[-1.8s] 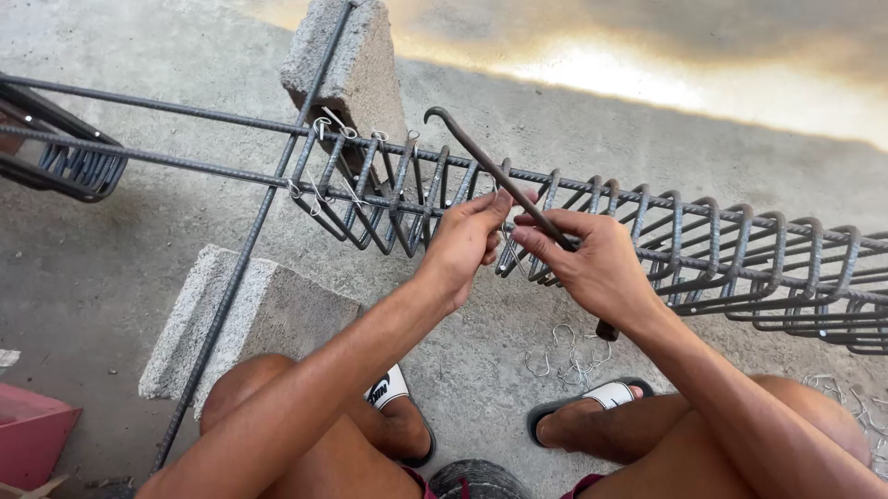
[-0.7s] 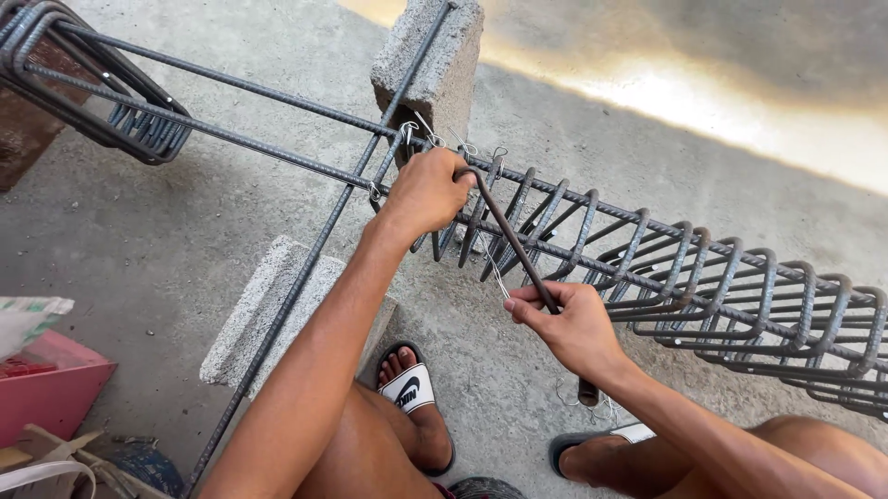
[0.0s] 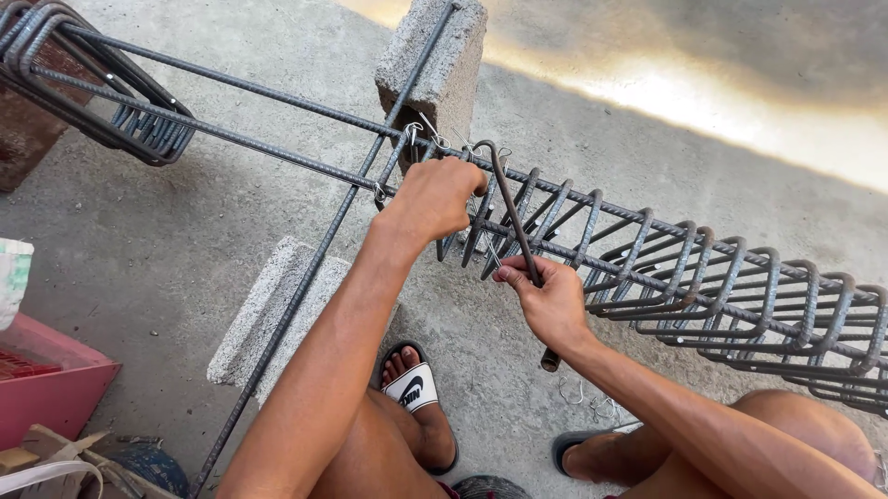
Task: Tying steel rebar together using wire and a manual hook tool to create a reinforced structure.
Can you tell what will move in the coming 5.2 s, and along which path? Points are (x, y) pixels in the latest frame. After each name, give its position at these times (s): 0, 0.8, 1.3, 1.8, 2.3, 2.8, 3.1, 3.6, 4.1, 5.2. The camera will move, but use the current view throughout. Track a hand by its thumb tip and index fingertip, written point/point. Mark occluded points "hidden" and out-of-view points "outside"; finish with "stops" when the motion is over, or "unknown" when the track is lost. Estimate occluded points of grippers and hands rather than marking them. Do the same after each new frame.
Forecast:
dark steel rebar tying hook: (523, 244) (507, 242) (502, 244) (501, 244) (495, 241) (505, 236) (506, 229) (523, 198) (518, 202) (587, 233)
folded silver tie wire: (494, 256) (479, 253) (481, 252) (479, 249) (479, 246) (484, 248) (485, 252) (492, 232) (498, 222) (510, 235)
left hand: (457, 201)/(476, 196) (465, 193)/(462, 197) (464, 185)/(462, 189) (464, 183)/(465, 189) (461, 181)/(471, 181) (467, 189)/(484, 185) (468, 207)/(487, 199) (486, 234)/(490, 237) (487, 233)/(480, 222) (503, 221)/(464, 212)
right hand: (500, 271)/(498, 266) (490, 272)/(484, 253) (490, 275)/(480, 246) (487, 272)/(475, 251) (485, 274)/(473, 259) (490, 263)/(478, 259) (492, 264)/(479, 260) (503, 234)/(502, 211) (509, 223)/(500, 215) (582, 256)/(569, 253)

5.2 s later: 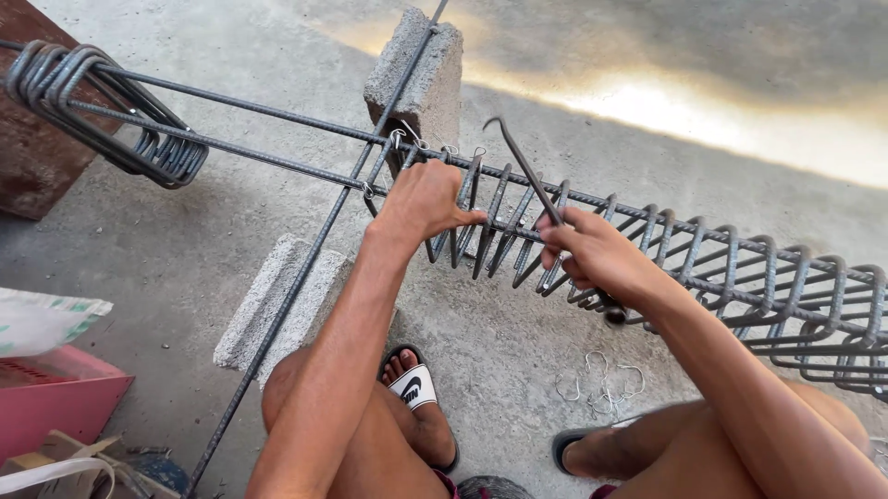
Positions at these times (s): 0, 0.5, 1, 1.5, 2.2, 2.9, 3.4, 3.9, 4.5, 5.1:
dark steel rebar tying hook: (552, 213) (568, 304) (532, 292) (522, 286) (509, 302) (503, 303) (501, 314) (501, 315) (522, 314) (521, 303)
folded silver tie wire: (490, 226) (484, 225) (472, 222) (470, 219) (470, 217) (467, 216) (460, 218) (453, 218) (459, 218) (455, 208)
right hand: (548, 234)/(538, 234) (581, 319)/(572, 327) (533, 301)/(536, 294) (525, 300)/(521, 290) (516, 314)/(497, 313) (510, 315)/(489, 314) (507, 354)/(507, 352) (487, 439)/(523, 321) (539, 404)/(543, 318) (549, 385)/(538, 304)

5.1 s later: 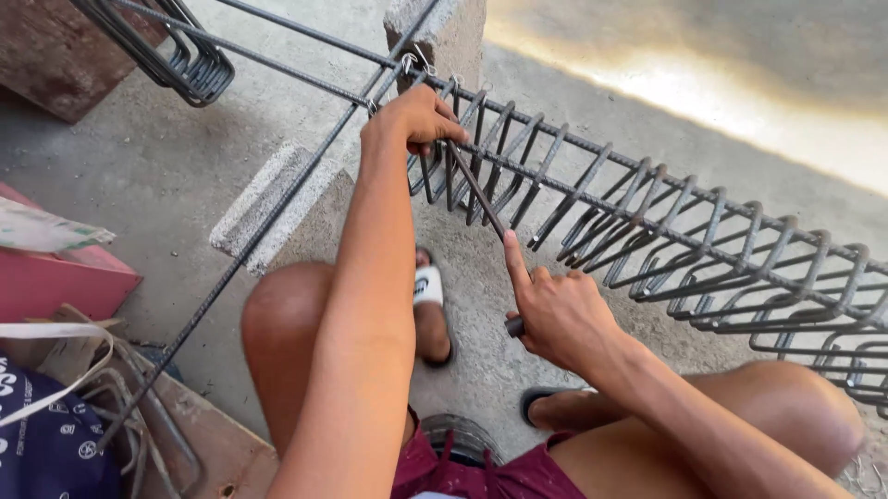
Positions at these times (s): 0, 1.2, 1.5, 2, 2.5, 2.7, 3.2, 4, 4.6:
dark steel rebar tying hook: (499, 230) (511, 250) (507, 245) (514, 241) (510, 244) (511, 242) (519, 249) (511, 248) (534, 225)
left hand: (466, 141)/(457, 139) (468, 154)/(441, 154) (474, 151)/(447, 154) (473, 150)/(439, 150) (473, 148)/(447, 155) (472, 150)/(459, 143) (473, 155)/(451, 157) (478, 151)/(438, 159) (479, 144)/(440, 151)
right hand: (517, 312)/(516, 231) (501, 357)/(533, 258) (501, 349)/(528, 255) (522, 346)/(539, 254) (515, 350)/(531, 253) (512, 346)/(528, 248) (539, 351)/(539, 255) (519, 355)/(525, 257) (600, 273)/(528, 224)

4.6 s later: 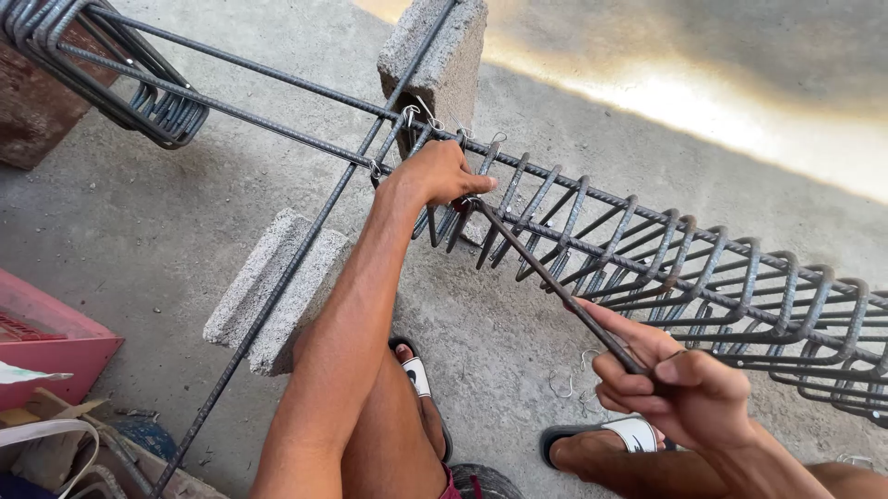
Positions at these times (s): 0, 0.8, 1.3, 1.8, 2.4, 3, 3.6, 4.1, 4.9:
dark steel rebar tying hook: (577, 308) (568, 308) (571, 295) (543, 302) (523, 304) (491, 312) (489, 309) (500, 308) (522, 309)
folded silver tie wire: (470, 202) (486, 210) (492, 202) (489, 197) (488, 192) (478, 192) (472, 193) stops
left hand: (493, 188)/(452, 198) (496, 209)/(476, 199) (506, 189)/(457, 191) (498, 176)/(462, 199) (494, 175)/(466, 192) (490, 170)/(467, 188) (482, 172)/(455, 186) (482, 171)/(470, 176) (476, 171)/(465, 185)
right hand: (661, 371)/(569, 303) (646, 398)/(581, 320) (621, 368)/(626, 348) (576, 383)/(593, 370) (541, 377)/(543, 359) (490, 395)/(483, 377) (493, 392)/(489, 375) (512, 392)/(503, 371) (544, 387)/(522, 356)

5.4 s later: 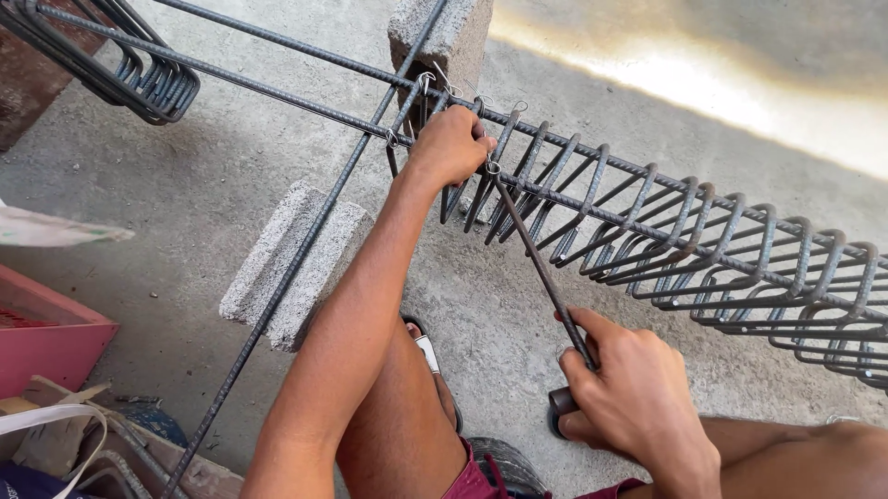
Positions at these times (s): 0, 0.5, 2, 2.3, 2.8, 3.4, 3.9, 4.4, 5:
dark steel rebar tying hook: (548, 280) (564, 267) (534, 177) (541, 175) (540, 176) (536, 176) (545, 178) (515, 170) (511, 173)
left hand: (493, 145)/(483, 150) (475, 119)/(468, 125) (492, 190)/(469, 166) (487, 193)/(467, 168) (486, 191)/(469, 165) (471, 188)/(472, 164) stops
right hand: (576, 354)/(578, 322) (588, 349)/(575, 316) (522, 213)/(516, 189) (527, 214)/(521, 189) (525, 214)/(521, 189) (522, 213)/(515, 187) (528, 214)/(522, 188) (516, 204)/(500, 177) (509, 200)/(496, 176)

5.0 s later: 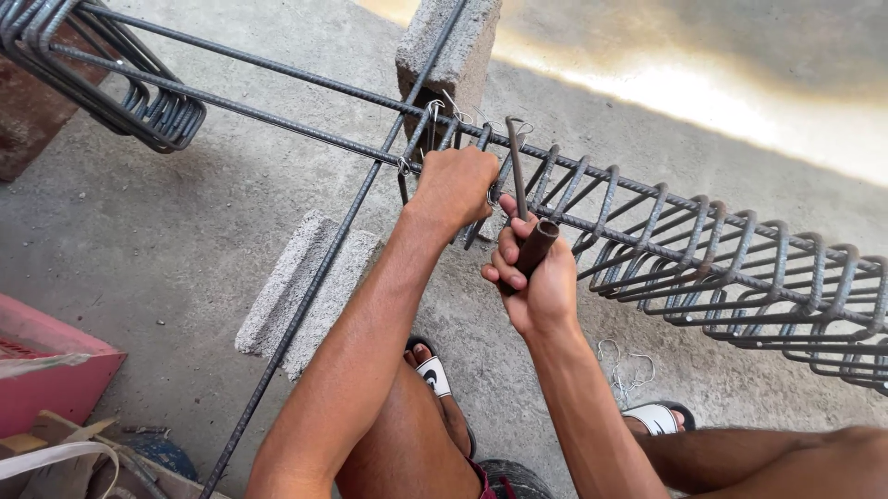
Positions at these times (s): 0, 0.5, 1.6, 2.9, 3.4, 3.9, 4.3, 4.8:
dark steel rebar tying hook: (520, 197) (568, 199) (610, 212) (578, 184) (551, 204) (705, 191) (772, 236) (753, 233)
left hand: (478, 208)/(479, 187) (485, 214)/(479, 192) (454, 136)/(446, 141) (410, 56)/(451, 71) outside (486, 225)/(470, 231) (474, 227)/(456, 224) (519, 165)/(500, 155)
right hand: (520, 225)/(505, 199) (559, 225)/(551, 199) (601, 263)/(590, 230) (577, 231)/(561, 207) (545, 243)/(529, 217) (696, 257)/(677, 221) (761, 300)/(741, 264) (751, 297)/(727, 263)

